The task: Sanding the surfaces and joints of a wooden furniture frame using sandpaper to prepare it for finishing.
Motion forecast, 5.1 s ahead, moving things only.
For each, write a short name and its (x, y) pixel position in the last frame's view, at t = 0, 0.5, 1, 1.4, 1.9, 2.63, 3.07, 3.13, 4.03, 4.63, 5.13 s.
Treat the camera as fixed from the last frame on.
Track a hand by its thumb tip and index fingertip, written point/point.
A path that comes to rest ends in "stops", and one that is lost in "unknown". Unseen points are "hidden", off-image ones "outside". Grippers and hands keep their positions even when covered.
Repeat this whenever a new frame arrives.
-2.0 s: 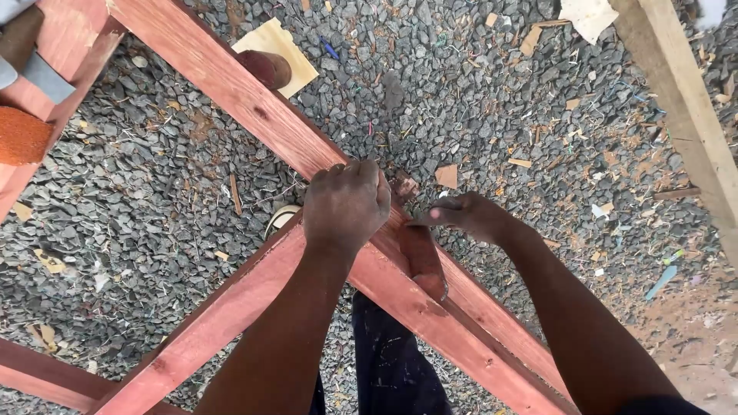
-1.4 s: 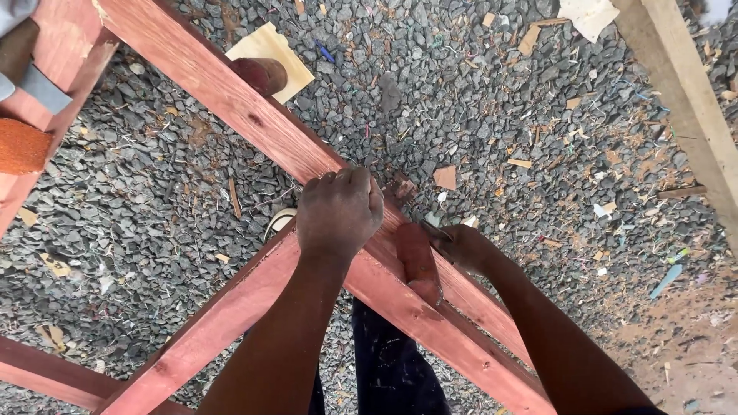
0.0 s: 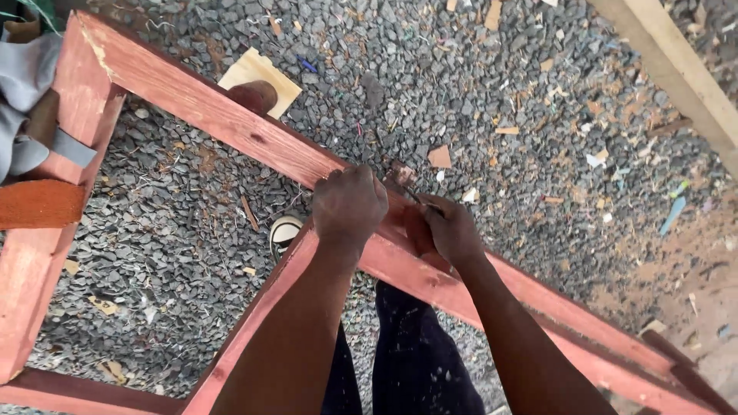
folded dark brown sandpaper: (417, 198) (469, 219) (357, 210) (353, 209) (353, 213) outside outside outside outside outside (16, 240)
green woven sack of fabric scraps: (25, 14) (25, 14) (25, 14) (25, 14) (25, 14) (25, 14) outside outside outside outside outside
left hand: (370, 180)/(365, 188) (367, 252)/(380, 219) (372, 242)/(327, 192) (356, 232)/(324, 196) (362, 247)/(323, 192) outside outside outside outside outside (3, 242)/(12, 255)
right hand: (427, 206)/(420, 194) (481, 227)/(482, 211) (367, 231)/(370, 215) (361, 225)/(357, 223) (365, 228)/(366, 215) outside/(15, 193) outside outside outside outside (15, 256)/(29, 269)

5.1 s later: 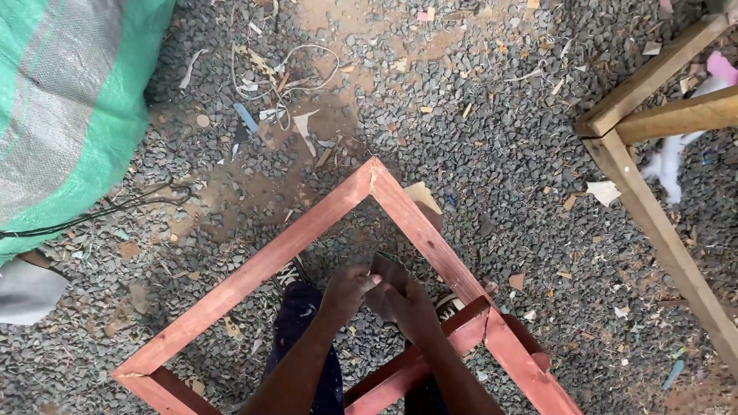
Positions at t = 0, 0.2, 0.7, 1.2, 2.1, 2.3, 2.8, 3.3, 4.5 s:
folded dark brown sandpaper: (385, 280) (411, 295) (539, 256) (460, 247) (449, 233) (489, 266) (452, 229) (459, 250) (485, 287)
left hand: (376, 279)/(372, 286) (403, 287)/(403, 287) (479, 302)/(478, 288) (410, 223)/(422, 207) (434, 229)/(430, 207) (435, 227)/(431, 205) (436, 222)/(433, 207) (434, 224)/(432, 208) (443, 254)/(453, 239)
right hand: (385, 289)/(393, 298) (414, 298)/(406, 298) (538, 266)/(532, 269) (461, 254)/(456, 244) (460, 239)/(452, 239) (487, 263)/(480, 265) (460, 236)/(452, 233) (464, 255)/(462, 245) (483, 291)/(477, 288)

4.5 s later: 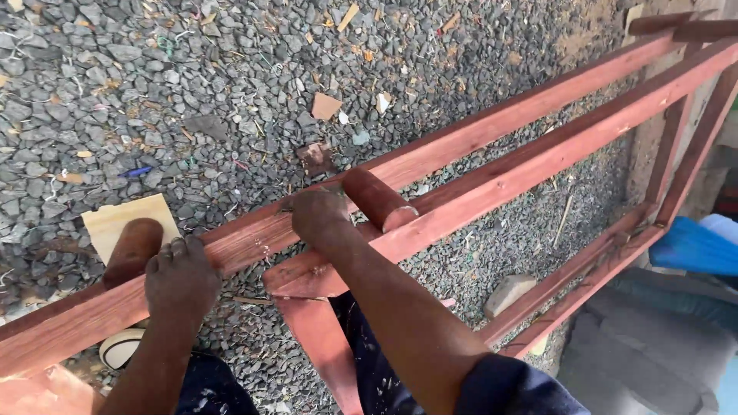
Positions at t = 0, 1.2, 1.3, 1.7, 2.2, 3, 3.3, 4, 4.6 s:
folded dark brown sandpaper: (293, 204) (229, 222) (169, 252) (155, 256) (157, 257) (217, 247) (183, 254) (172, 265) (166, 260)
left hand: (211, 261)/(189, 239) (139, 292)/(121, 280) (138, 299)/(122, 282) (132, 299)/(115, 286) (137, 298)/(121, 286) (150, 294)/(119, 284) stops
right hand: (295, 216)/(291, 215) (211, 227)/(221, 223) (170, 252)/(178, 243) (158, 262)/(160, 250) (158, 258)/(164, 249) (180, 240)/(194, 214) (153, 246)/(169, 235) (136, 255)/(156, 247) (146, 262)/(171, 255)

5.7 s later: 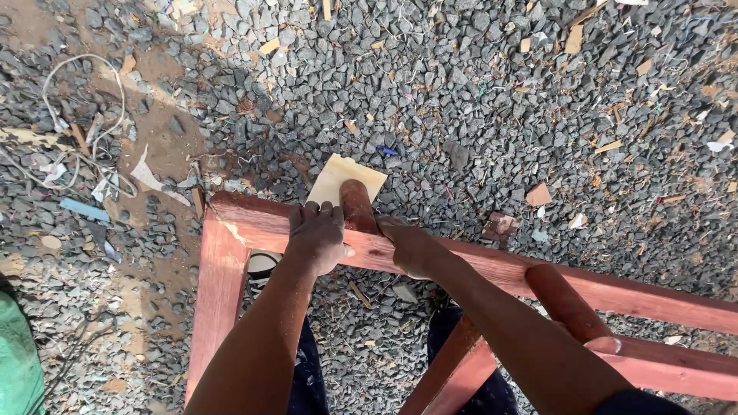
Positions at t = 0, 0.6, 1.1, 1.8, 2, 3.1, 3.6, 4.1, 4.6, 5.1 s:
folded dark brown sandpaper: (386, 227) (383, 231) (389, 234) (489, 254) (406, 240) (448, 241) (555, 234) (594, 266) (519, 243) (505, 257)
left hand: (353, 251)/(334, 225) (352, 251)/(335, 224) (350, 251)/(335, 224) (356, 252)/(336, 227) (355, 252)/(335, 228) (393, 228)/(368, 182) (485, 265)/(501, 255) (503, 264)/(485, 249) (441, 250)/(430, 247) (387, 254)/(387, 243)
right hand: (402, 253)/(377, 222) (390, 249)/(374, 223) (394, 248)/(377, 226) (483, 271)/(471, 253) (407, 260)/(399, 231) (463, 254)/(441, 234) (566, 220)/(548, 217) (604, 280)/(581, 264) (513, 245)/(504, 247) (502, 273)/(493, 258)

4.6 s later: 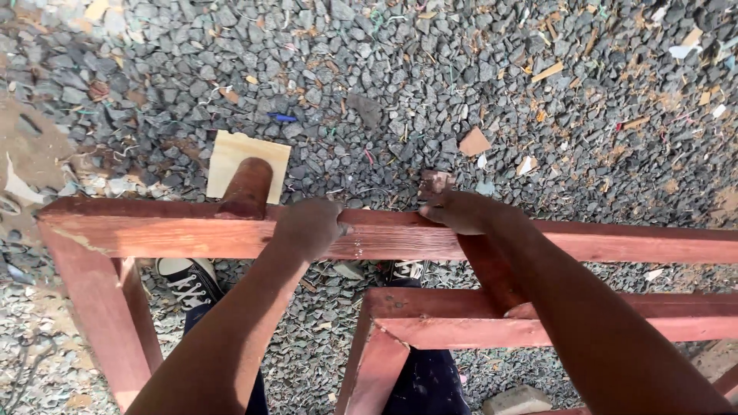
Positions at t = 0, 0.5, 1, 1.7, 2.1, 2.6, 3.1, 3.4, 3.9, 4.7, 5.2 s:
folded dark brown sandpaper: (431, 204) (409, 224) (358, 206) (378, 237) (282, 226) (277, 222) (361, 221) (270, 224) (261, 227) (272, 246) (275, 245)
left hand: (347, 225)/(339, 221) (273, 240)/(273, 227) (239, 219)/(223, 187) (223, 218)/(222, 182) (226, 215)/(223, 181) (228, 219)/(224, 180) (230, 222)/(226, 178) (229, 214)/(223, 179) (222, 214)/(213, 178) (234, 217)/(229, 186) (222, 218)/(229, 189)
right hand: (420, 209)/(420, 210) (403, 245)/(402, 226) (340, 247)/(349, 225) (361, 242)/(367, 204) (270, 240)/(278, 190) (269, 241)/(274, 180) (346, 247)/(344, 205) (276, 261)/(270, 218) (273, 244)/(250, 209) (273, 260)/(256, 208) (261, 250)/(263, 203)

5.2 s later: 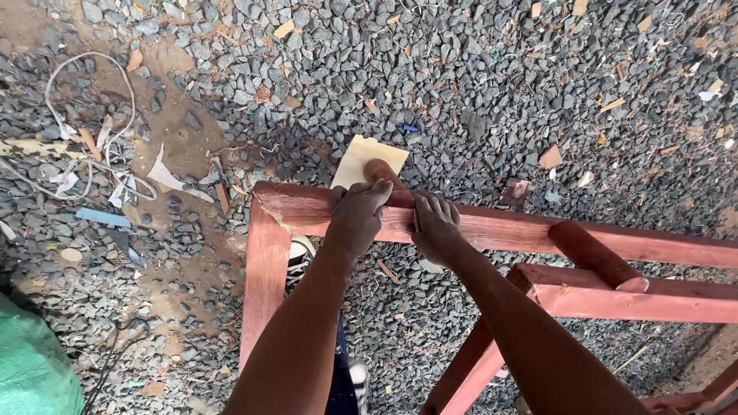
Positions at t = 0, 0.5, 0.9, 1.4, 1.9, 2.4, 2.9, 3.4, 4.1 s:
folded dark brown sandpaper: (423, 231) (418, 216) (428, 187) (390, 182) (398, 185) (390, 181) (384, 180) (375, 176) (367, 180)
left hand: (386, 206)/(391, 183) (391, 214)/(383, 182) (393, 211)/(380, 180) (386, 209)/(378, 192) (365, 204)/(333, 196) (341, 200)/(336, 202) (339, 202)/(335, 205) (339, 198)/(333, 200) (334, 198)/(331, 201)
right hand: (412, 234)/(411, 196) (420, 231)/(406, 193) (445, 202)/(415, 182) (383, 171)/(380, 169) (405, 172)/(410, 186) (393, 167)/(390, 182) (388, 172)/(381, 177) (380, 172)/(374, 173) (361, 171)/(365, 185)

